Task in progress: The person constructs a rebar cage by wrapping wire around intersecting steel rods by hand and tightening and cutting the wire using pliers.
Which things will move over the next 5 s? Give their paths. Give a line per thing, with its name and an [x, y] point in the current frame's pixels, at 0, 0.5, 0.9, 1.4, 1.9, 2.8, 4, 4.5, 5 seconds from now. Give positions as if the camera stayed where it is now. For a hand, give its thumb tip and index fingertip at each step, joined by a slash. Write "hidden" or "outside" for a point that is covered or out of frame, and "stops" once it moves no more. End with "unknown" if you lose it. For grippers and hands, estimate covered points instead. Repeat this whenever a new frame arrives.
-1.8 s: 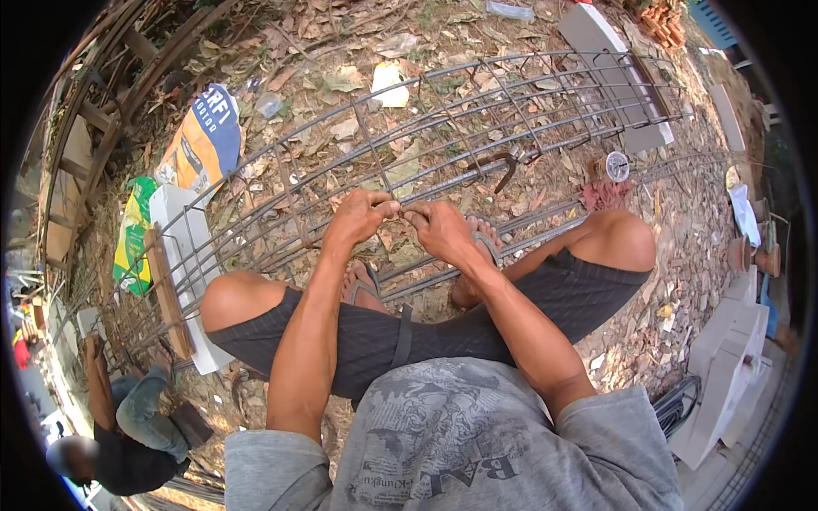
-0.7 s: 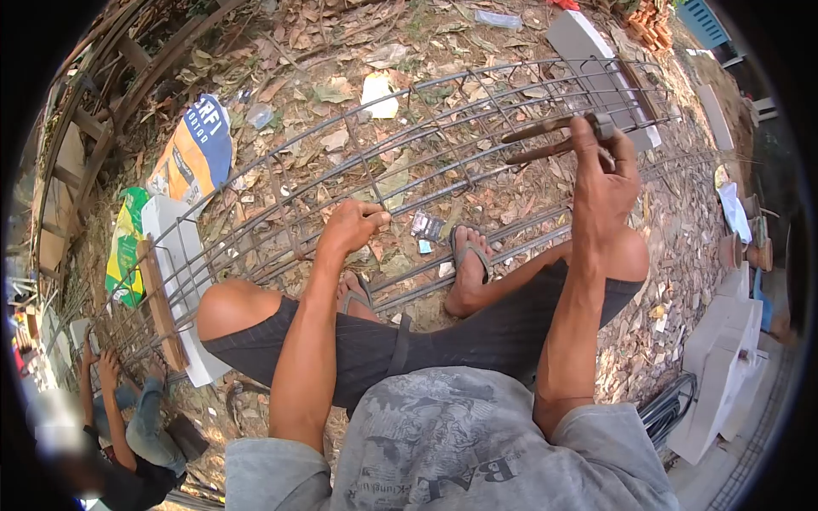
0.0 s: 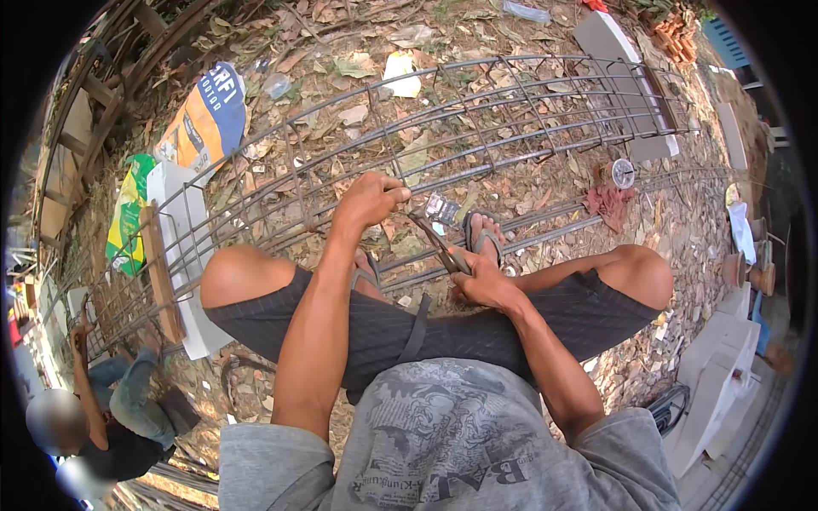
dark steel pincer pliers: [437, 243] [434, 238] [440, 232] [441, 240] [436, 228] [426, 230] [435, 246] [433, 247] [442, 228]
right hand: [452, 277]/[444, 251] [446, 267]/[440, 250] [450, 257]/[443, 237] [445, 259]/[444, 239] [450, 257]/[462, 237] [424, 249]/[429, 242] [448, 255]/[436, 272] [441, 269]/[427, 262] [455, 265]/[478, 230]

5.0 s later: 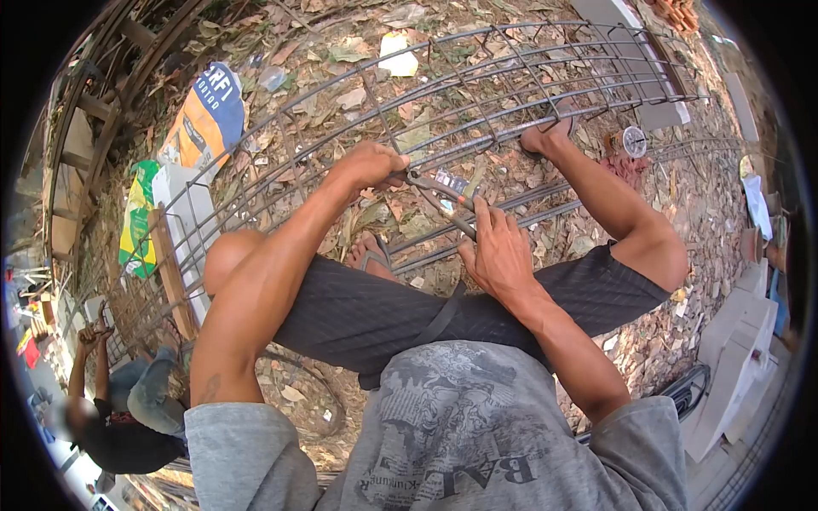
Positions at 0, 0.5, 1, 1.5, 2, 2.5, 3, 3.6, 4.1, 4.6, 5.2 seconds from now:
dark steel pincer pliers: [445, 203] [438, 217] [439, 209] [429, 226] [438, 215] [443, 229] [455, 223] [459, 204] [449, 168] [407, 121] [426, 171]
length of thin tie wire: [408, 170] [405, 169] [406, 171] [403, 171] [404, 172] [406, 171] [405, 169] [451, 198] [496, 141] [556, 118] [512, 143]
left hand: [409, 159]/[405, 171] [408, 158]/[404, 170] [408, 161]/[401, 174] [405, 161]/[399, 173] [408, 160]/[402, 174] [409, 161]/[402, 175] [408, 160]/[399, 174] [457, 187]/[453, 198] [458, 158]/[450, 154] [416, 99]/[418, 110] [448, 163]/[436, 163]
right hand: [461, 241]/[482, 204] [445, 238]/[444, 247] [457, 250]/[477, 222] [438, 250]/[429, 251] [448, 253]/[454, 223] [438, 243]/[429, 246] [452, 238]/[448, 226] [461, 221]/[457, 207] [526, 138]/[497, 138] [595, 127]/[563, 123] [532, 153]/[521, 148]

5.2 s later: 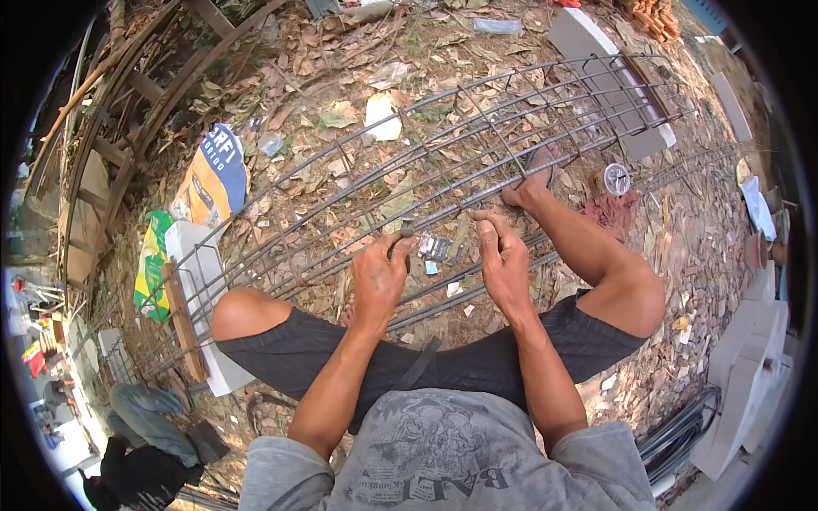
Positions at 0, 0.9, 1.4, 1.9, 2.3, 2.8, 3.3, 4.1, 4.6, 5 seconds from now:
length of thin tie wire: [468, 216] [399, 270] [349, 170] [353, 180] [358, 188] [357, 180] [351, 184] [360, 202] [350, 201] [329, 197]
left hand: [409, 241]/[401, 239] [386, 284]/[386, 268] [337, 182]/[336, 179] [357, 186]/[359, 191] [360, 182]/[364, 189] [358, 170]/[364, 193] [362, 175]/[358, 196] [359, 184]/[354, 197] [359, 184]/[355, 203] [358, 190]/[361, 195]
right hand: [486, 225]/[479, 218] [419, 277]/[408, 265] [367, 159]/[367, 157] [354, 174]/[355, 177] [363, 202]/[357, 189] [354, 185]/[365, 183] [344, 176]/[355, 174] [357, 237]/[361, 213] [342, 238]/[361, 199] [320, 214]/[332, 209]

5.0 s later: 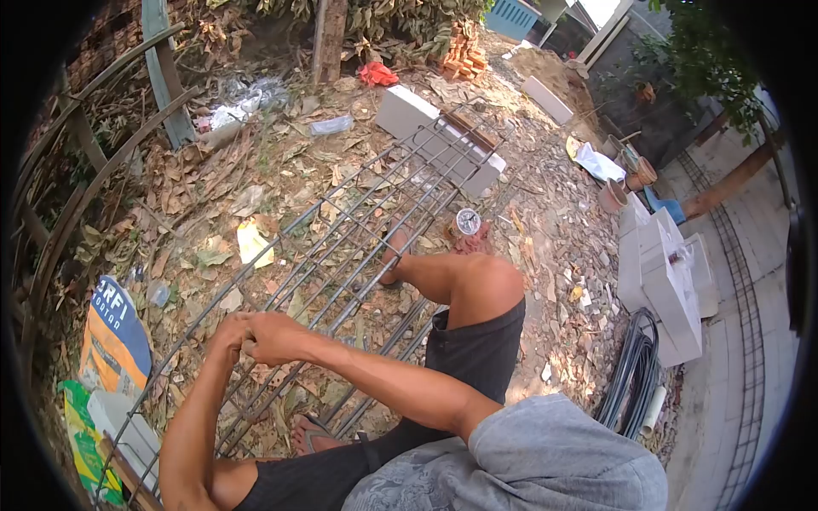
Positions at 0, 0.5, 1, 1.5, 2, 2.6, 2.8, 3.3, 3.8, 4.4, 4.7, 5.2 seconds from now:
dark steel pincer pliers: [324, 342] [324, 342] [324, 342] [324, 342] [324, 342] [324, 342] [324, 342] [336, 323] [340, 297] [276, 291] [271, 295] [272, 297]
length of thin tie wire: [245, 332] [253, 315] [262, 317] [264, 317] [262, 318] [266, 318] [260, 313] [261, 314] [262, 316] [259, 323] stops
left hand: [266, 319]/[268, 322] [265, 325]/[262, 318] [267, 325]/[259, 318] [264, 327]/[263, 321] [262, 325]/[263, 326] [263, 329]/[261, 324] [263, 331]/[265, 327] [263, 330]/[266, 327] [263, 326]/[262, 322] [258, 334]/[263, 328] stops
right hand: [249, 349]/[256, 342] [243, 312]/[249, 300] [266, 309]/[266, 309] [267, 314]/[270, 307] [263, 318]/[273, 311] [287, 310]/[281, 286] [338, 335]/[332, 304] [343, 317]/[349, 313] [329, 304]/[328, 298] [299, 290]/[265, 286] [289, 285]/[258, 291] [295, 304]/[258, 289]

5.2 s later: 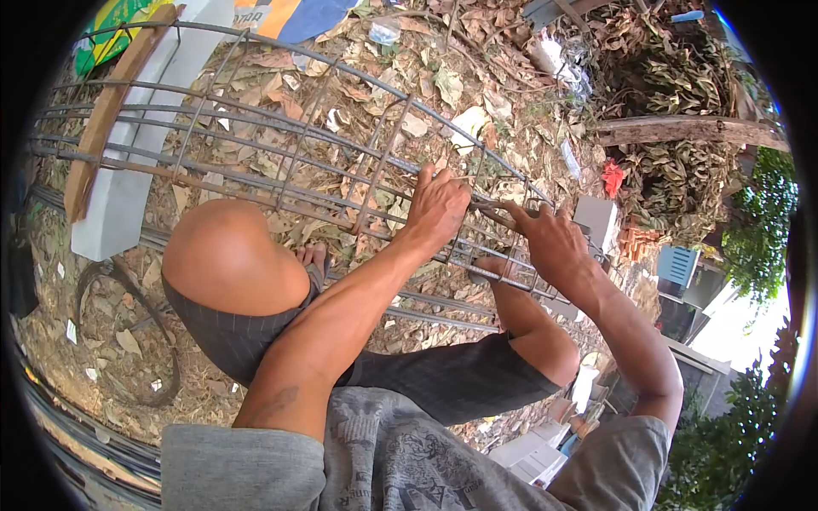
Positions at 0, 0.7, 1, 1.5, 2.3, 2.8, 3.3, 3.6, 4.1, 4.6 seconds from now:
dark steel pincer pliers: [516, 218] [519, 231] [519, 212] [517, 221] [521, 234] [520, 235] [521, 220] [516, 236] [537, 220] [491, 281]
length of thin tie wire: [472, 199] [473, 199] [473, 200] [471, 199] [472, 200] [472, 200] [471, 200] [472, 200] [510, 203] [481, 171]
left hand: [452, 197]/[461, 199] [451, 199]/[460, 200] [451, 196]/[461, 199] [456, 197]/[461, 199] [459, 198]/[460, 199] [453, 198]/[459, 201] [455, 198]/[459, 201] [455, 198]/[459, 201] [518, 219]/[520, 207] [483, 160]/[482, 159]
right hand: [519, 246]/[517, 201] [527, 267]/[528, 246] [537, 237]/[553, 216] [548, 242]/[547, 207] [534, 267]/[536, 253] [524, 259]/[547, 266] [537, 246]/[549, 224] [527, 267]/[534, 259] [549, 238]/[554, 230] [501, 305]/[498, 278]

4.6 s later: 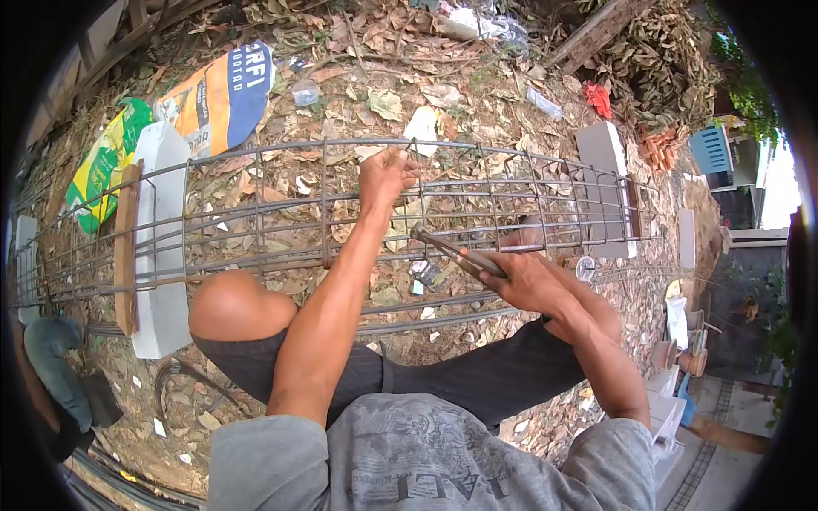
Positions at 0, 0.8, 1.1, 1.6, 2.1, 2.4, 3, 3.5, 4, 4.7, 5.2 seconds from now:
dark steel pincer pliers: [463, 257] [463, 241] [466, 255] hidden hidden hidden hidden hidden hidden [458, 276] [458, 276]
length of thin tie wire: [414, 164] [437, 200] [449, 141] [496, 241] [505, 256] [516, 269] [477, 270] [477, 268] [450, 266] [430, 320] [428, 306]
left hand: [407, 154]/[412, 153] [441, 187]/[432, 186] [458, 127]/[442, 129] [507, 232]/[498, 229] [525, 238]/[514, 225] [521, 228]/[511, 211] [479, 210]/[480, 219] [489, 300]/[493, 281] [446, 285]/[433, 265] [422, 319]/[411, 312] [397, 315]/[381, 268]
right hand: [487, 275]/[476, 250] [465, 247]/[471, 248] [465, 259]/[484, 248] [487, 263]/[492, 253] [504, 271]/[488, 270] [528, 290]/[497, 292] [488, 286]/[473, 274] [492, 254]/[458, 255] [468, 269]/[453, 271] [441, 339]/[439, 323] [449, 318]/[441, 308]

